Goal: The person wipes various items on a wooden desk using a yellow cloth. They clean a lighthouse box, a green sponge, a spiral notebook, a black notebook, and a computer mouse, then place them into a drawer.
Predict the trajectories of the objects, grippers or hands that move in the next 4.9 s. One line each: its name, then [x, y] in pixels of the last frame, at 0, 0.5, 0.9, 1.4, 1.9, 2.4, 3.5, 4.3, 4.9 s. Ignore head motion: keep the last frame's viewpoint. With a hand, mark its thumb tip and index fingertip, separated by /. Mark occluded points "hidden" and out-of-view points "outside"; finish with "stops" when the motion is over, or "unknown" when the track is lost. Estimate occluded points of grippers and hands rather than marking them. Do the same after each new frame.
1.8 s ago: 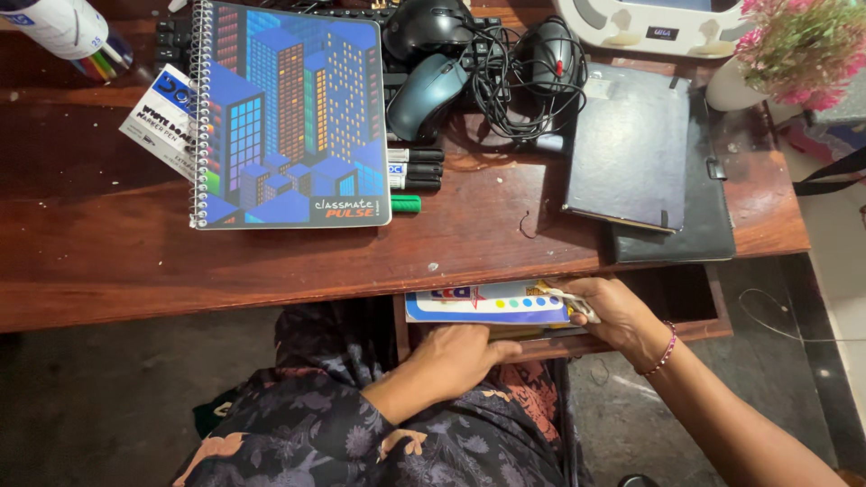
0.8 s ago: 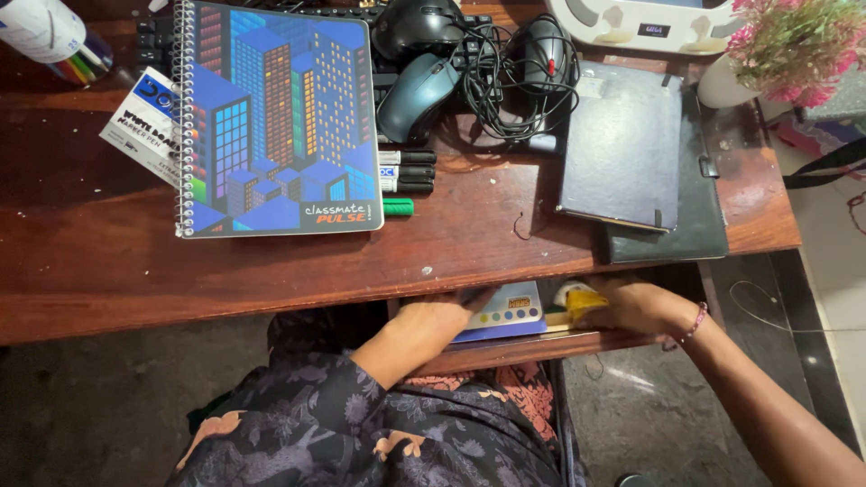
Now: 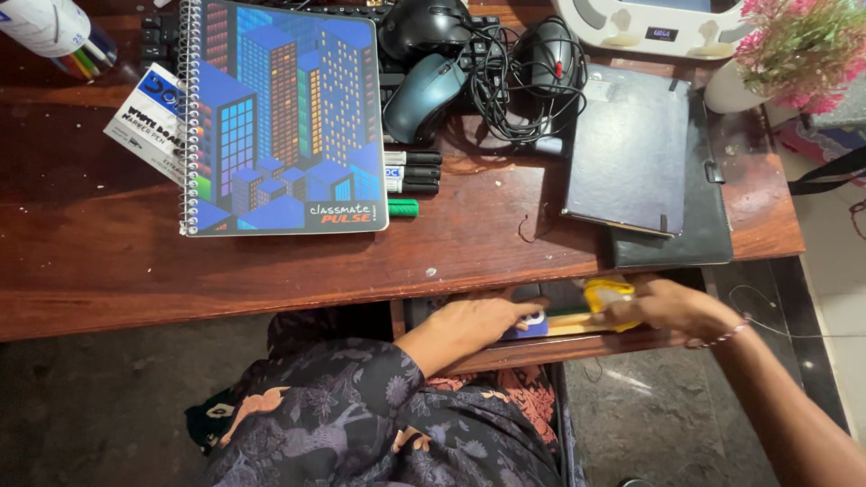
yellow and white cloth: [609, 299] [660, 295] [504, 312] [510, 310] [515, 315] [466, 321] [634, 295] [629, 288] [625, 282]
blue and white printed box: [521, 319] [506, 313] [477, 317] [427, 322] stops
flat green and yellow sponge: [574, 321] [595, 314] [468, 337] [475, 341] [457, 370] stops
spiral notebook with blue city cover and black back: [284, 119] [284, 119] [284, 119] [284, 119] [284, 119] [288, 117] [346, 258] [466, 315] [440, 330]
left hand: [512, 323]/[542, 303] [478, 312]/[493, 296] [435, 338]/[438, 328] [441, 353]/[442, 340] [261, 202]/[200, 142] [240, 193]/[119, 118] [214, 322]/[238, 240] [356, 378]/[391, 318] [347, 374]/[364, 324]
right hand: [609, 319]/[633, 329] [646, 308]/[658, 302] [506, 335]/[509, 301] [528, 321]/[519, 288] [523, 336]/[519, 298] [470, 341]/[472, 296] [594, 297]/[611, 260] [538, 323]/[523, 293] [619, 282]/[607, 246]

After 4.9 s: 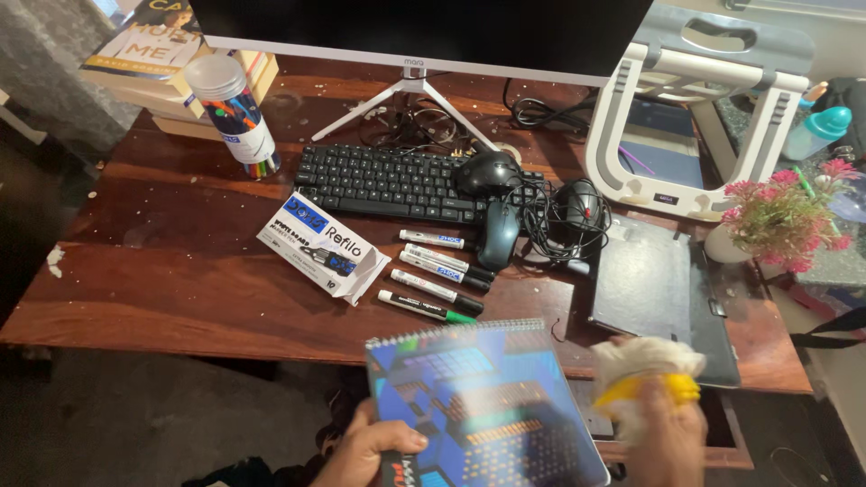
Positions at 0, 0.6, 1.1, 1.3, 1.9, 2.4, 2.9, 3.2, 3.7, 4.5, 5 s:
yellow and white cloth: [647, 379] [517, 306] [495, 294] [494, 300] [518, 358] [575, 326] [643, 287] [467, 380] [480, 300] [539, 189] [484, 319]
spiral notebook with blue city cover and black back: [484, 413] [469, 357] [481, 363] [481, 364] [484, 355] [617, 310] [517, 317] [499, 310] [489, 321] [511, 328] [458, 264]
left hand: [409, 433]/[422, 395] [388, 334]/[413, 334] [405, 346]/[418, 330] [401, 341]/[421, 326] [428, 332]/[429, 308] [457, 289]/[440, 232] [433, 296]/[474, 286] [412, 278]/[479, 286] [405, 298]/[460, 296] [452, 346]/[468, 297] [399, 277]/[413, 258]
right hand: [641, 376]/[630, 349] [505, 323]/[516, 281] [486, 308]/[492, 266] [478, 317]/[489, 277] [503, 396]/[517, 340] [630, 355]/[652, 324] [603, 312]/[597, 291] [478, 391]/[467, 348] [485, 319]/[473, 260] [534, 193]/[532, 175] [491, 346]/[488, 288]

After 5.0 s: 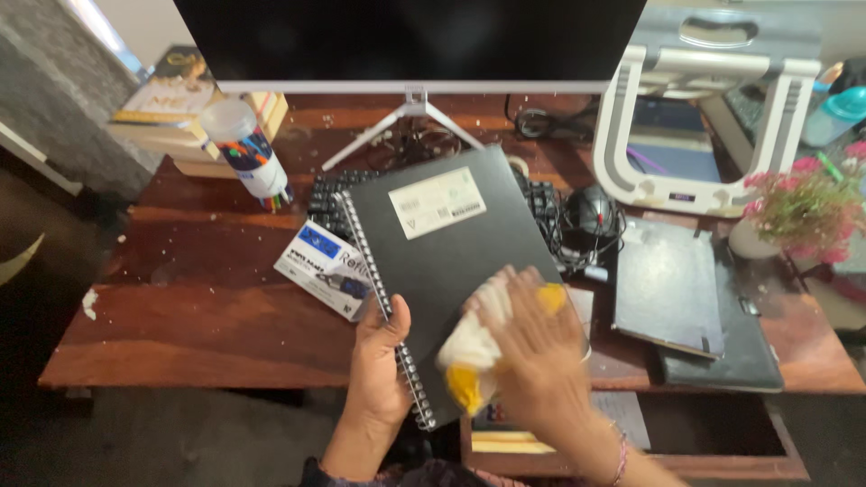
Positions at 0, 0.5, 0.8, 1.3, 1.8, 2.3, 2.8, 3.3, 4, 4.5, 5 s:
yellow and white cloth: [484, 335] [641, 349] outside [701, 464] [627, 419] [595, 419] [570, 419] [575, 429] [696, 303] [650, 285] [647, 296]
spiral notebook with blue city cover and black back: [457, 281] [537, 371] outside outside [561, 434] [552, 414] [520, 423] hidden hidden hidden hidden
left hand: [397, 300]/[411, 280] [468, 376]/[480, 347] outside [561, 486]/[570, 483] [526, 435]/[509, 403] [500, 436]/[490, 427] [496, 479]/[492, 455] [486, 408]/[480, 400] [555, 351]/[555, 337] [649, 322]/[620, 282] [645, 322]/[620, 270]
right hand: [495, 362]/[485, 305] [633, 357]/[622, 342] outside/[760, 486] [696, 474]/[683, 472] [624, 437]/[613, 412] [604, 395]/[595, 390] [582, 418]/[588, 411] [606, 450]/[568, 385] [686, 313]/[712, 283] [666, 302]/[669, 262] [664, 325]/[661, 286]

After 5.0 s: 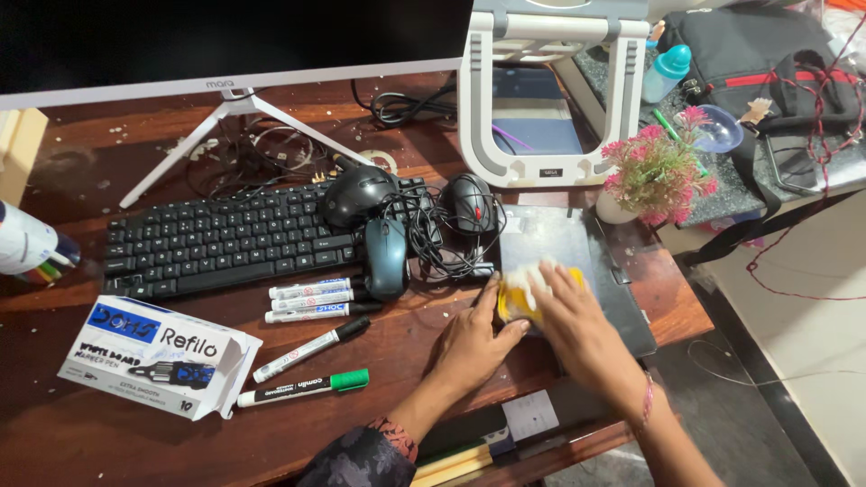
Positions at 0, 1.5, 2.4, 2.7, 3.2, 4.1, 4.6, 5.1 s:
yellow and white cloth: [525, 292] [559, 307] [578, 341] [557, 287] [568, 329] [561, 248] [564, 278] [580, 332]
dark blue-black hardcover notebook: [547, 265] [561, 267] [565, 294] [557, 303] [559, 300] [563, 314] [558, 313] [558, 306]
left hand: [527, 322]/[497, 268] [517, 337]/[517, 286] [514, 335]/[512, 281] [511, 335]/[528, 298] [518, 332]/[527, 296] [523, 342]/[531, 297] [518, 340]/[527, 295] [518, 337]/[524, 294]
right hand: [544, 320]/[536, 281] [573, 320]/[585, 283] [590, 371]/[589, 319] [562, 312]/[561, 269] [577, 342]/[565, 308] [566, 261]/[566, 233] [567, 299]/[561, 263] [582, 352]/[584, 316]

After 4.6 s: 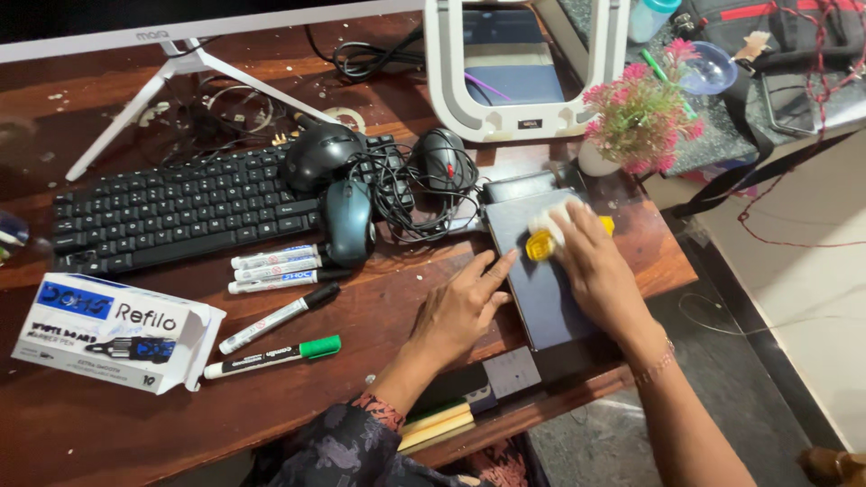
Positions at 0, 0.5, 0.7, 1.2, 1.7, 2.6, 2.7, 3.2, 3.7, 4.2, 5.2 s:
yellow and white cloth: [552, 231] [568, 287] [553, 303] [567, 319] [543, 346] [541, 200] [537, 218] [580, 217] [489, 258] [546, 232] [722, 335]
dark blue-black hardcover notebook: [547, 269] [547, 261] [547, 257] [551, 263] [548, 256] [540, 275] [540, 276] [543, 270] [553, 263] [552, 285] [629, 255]
left hand: [504, 297]/[513, 250] [504, 294]/[510, 249] [505, 293]/[510, 247] [502, 295]/[509, 245] [512, 293]/[494, 240] [505, 289]/[480, 232] [505, 289]/[480, 231] [513, 295]/[483, 230] [508, 295]/[467, 213] [496, 276]/[478, 219] [501, 285]/[504, 243]
right hand: [556, 254]/[549, 216] [570, 307]/[572, 270] [558, 328]/[556, 292] [574, 340]/[576, 302] [568, 367]/[565, 320] [543, 219]/[550, 181] [535, 242]/[541, 201] [572, 228]/[588, 201] [492, 280]/[489, 242] [534, 259]/[544, 218] [663, 320]/[699, 297]

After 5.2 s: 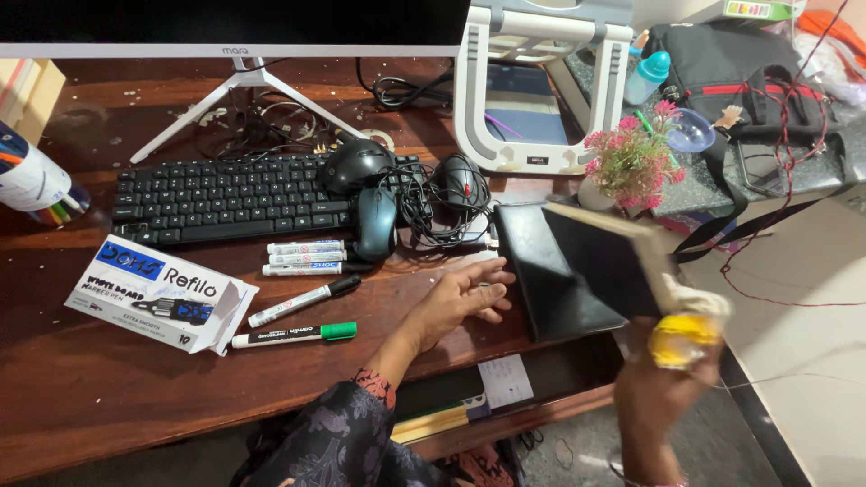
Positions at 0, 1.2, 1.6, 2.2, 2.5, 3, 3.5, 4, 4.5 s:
yellow and white cloth: [687, 330] [562, 249] [533, 233] [532, 240] [506, 294] [566, 303] [550, 240] [503, 295] [558, 295]
dark blue-black hardcover notebook: [612, 261] [536, 271] [533, 271] [534, 271] [545, 280] [537, 272] [536, 275] [544, 284] [534, 287]
left hand: [501, 285]/[503, 253] [496, 292]/[500, 268] [494, 293]/[499, 269] [490, 291]/[495, 269] [485, 273]/[485, 261] [489, 282]/[493, 252] [493, 295]/[489, 247] [489, 296]/[488, 245] [489, 291]/[481, 249]
right hand: [639, 317]/[669, 299] [551, 257]/[562, 224] [533, 235]/[541, 216] [527, 243]/[536, 218] [507, 306]/[515, 266] [560, 311]/[567, 269] [553, 243]/[561, 221] [505, 300]/[505, 262] [546, 304]/[563, 264]

